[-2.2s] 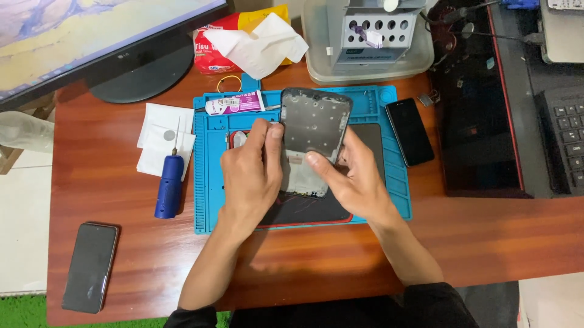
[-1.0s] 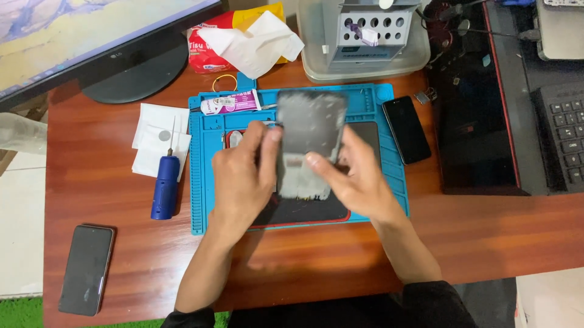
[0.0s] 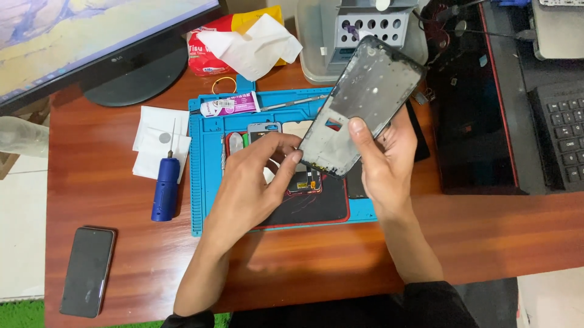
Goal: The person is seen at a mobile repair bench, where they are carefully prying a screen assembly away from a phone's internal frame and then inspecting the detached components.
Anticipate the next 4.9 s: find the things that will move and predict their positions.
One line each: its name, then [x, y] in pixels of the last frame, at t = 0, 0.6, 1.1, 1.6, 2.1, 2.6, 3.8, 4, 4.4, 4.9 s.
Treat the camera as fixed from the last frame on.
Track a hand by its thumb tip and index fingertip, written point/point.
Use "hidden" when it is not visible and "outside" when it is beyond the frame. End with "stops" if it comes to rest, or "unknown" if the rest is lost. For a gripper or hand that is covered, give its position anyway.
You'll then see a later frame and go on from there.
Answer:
gray and black phone frame: [360, 107] [326, 126] [311, 141] [300, 156] [297, 155] [302, 149] [294, 153] [288, 154] [303, 158] [293, 165]
left hand: [297, 155]/[300, 149] [284, 136]/[279, 168] [277, 136]/[278, 149] [261, 133]/[269, 137] [254, 130]/[267, 138] [260, 136]/[267, 120] [259, 126]/[256, 127] [249, 125]/[253, 128] [254, 134]/[263, 141] [251, 130]/[255, 126]
right hand: [356, 119]/[364, 90] [324, 137]/[331, 108] [312, 154]/[310, 128] [310, 167]/[301, 146] [302, 162]/[292, 138] [307, 156]/[301, 135] [297, 163]/[292, 132] [294, 167]/[290, 134] [311, 167]/[298, 139] [304, 174]/[290, 150]

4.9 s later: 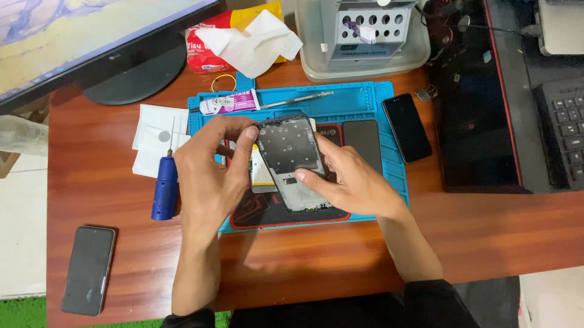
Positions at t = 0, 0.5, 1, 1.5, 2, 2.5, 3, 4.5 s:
gray and black phone frame: [294, 163] [296, 165] [298, 178] [297, 176] [296, 182] [305, 171] [301, 180] [317, 120]
left hand: [250, 128]/[255, 124] [249, 147]/[257, 145] [263, 150]/[256, 169] [251, 155]/[252, 162] [264, 146]/[249, 168] [256, 148]/[263, 153] [277, 141]/[253, 169] [244, 119]/[248, 118]
right hand: [305, 173]/[291, 148] [302, 156]/[299, 163] [296, 168]/[291, 172] [294, 165]/[296, 176] [288, 171]/[285, 179] [305, 158]/[292, 163] [295, 166]/[286, 167] [330, 140]/[350, 95]

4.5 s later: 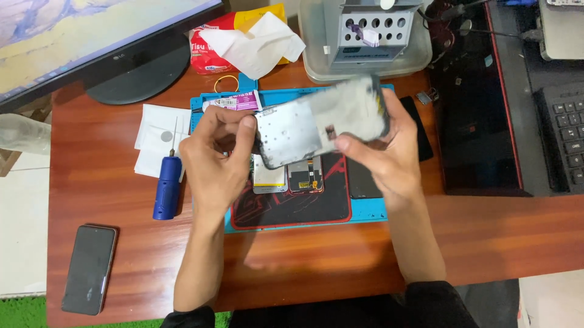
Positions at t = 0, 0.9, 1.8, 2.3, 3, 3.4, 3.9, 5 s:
gray and black phone frame: [319, 121] [346, 108] [334, 113] [340, 109] [341, 105] [320, 124] [342, 109] [338, 114]
left hand: [247, 120]/[251, 119] [289, 131]/[287, 150] [284, 129]/[277, 155] [284, 132]/[281, 150] [282, 140]/[294, 129] [280, 124]/[271, 154] [286, 135]/[290, 141] [287, 129]/[291, 142]
right hand: [332, 141]/[352, 97] [326, 138]/[333, 107] [312, 140]/[320, 113] [322, 135]/[330, 113] [326, 133]/[333, 112] [308, 152]/[314, 132] [328, 139]/[337, 119] [324, 145]/[331, 123]

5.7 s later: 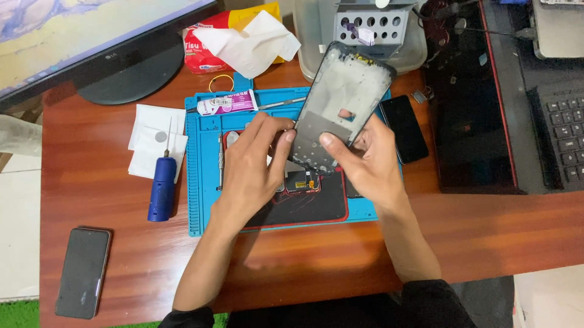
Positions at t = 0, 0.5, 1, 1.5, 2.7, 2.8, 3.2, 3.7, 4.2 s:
gray and black phone frame: [339, 108] [309, 129] [299, 134] [294, 137] [289, 146] [291, 143] [290, 146] [299, 136] [309, 130]
left hand: [289, 130]/[293, 133] [273, 122]/[280, 137] [266, 123]/[263, 150] [259, 121]/[272, 123] [261, 119]/[253, 148] [259, 120]/[257, 144] [257, 119]/[252, 142] [263, 127]/[266, 131] [268, 131]/[275, 122]
right hand: [327, 140]/[333, 120] [308, 154]/[309, 135] [299, 162]/[299, 143] [295, 162]/[295, 141] [286, 170]/[290, 151] [287, 166]/[291, 146] [282, 171]/[286, 150] [289, 162]/[294, 142] [301, 156]/[306, 138]

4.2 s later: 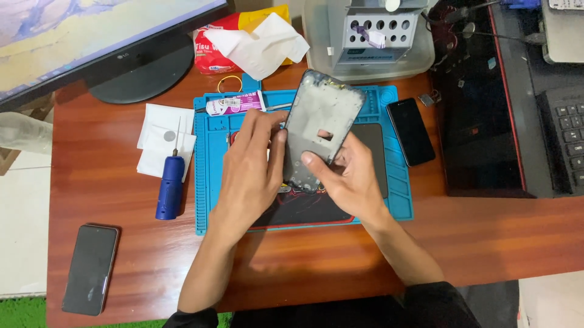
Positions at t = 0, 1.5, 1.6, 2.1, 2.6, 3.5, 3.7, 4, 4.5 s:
gray and black phone frame: [320, 130] [299, 154] [304, 153] [319, 153] [317, 158] [309, 170] [307, 171] [322, 160] [306, 179]
left hand: [281, 131]/[288, 122] [266, 122]/[267, 158] [268, 122]/[272, 154] [291, 134]/[298, 133] [289, 129]/[299, 129] [285, 123]/[284, 149] [276, 118]/[284, 140] [292, 133]/[301, 117] [275, 124]/[279, 149]
right hand: [311, 157]/[317, 139] [293, 174]/[296, 160] [298, 173]/[300, 162] [312, 144]/[313, 114] [307, 151]/[310, 130] [300, 160]/[301, 140] [299, 162]/[299, 141] [313, 152]/[315, 130] [300, 169]/[298, 153]

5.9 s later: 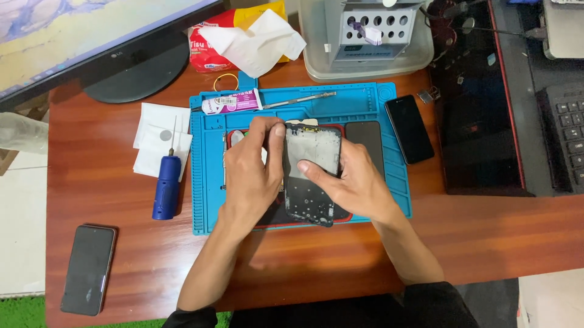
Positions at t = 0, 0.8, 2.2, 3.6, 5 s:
gray and black phone frame: [311, 174] [323, 177] [338, 181] [337, 187] [348, 192]
left hand: [276, 129]/[285, 128] [289, 129]/[293, 129] [298, 143]/[308, 133] [284, 144]/[305, 144] [281, 146]/[283, 158]
right hand: [309, 167]/[305, 149] [320, 167]/[318, 160] [332, 172]/[327, 163] [329, 179]/[321, 168] [332, 194]/[324, 187]

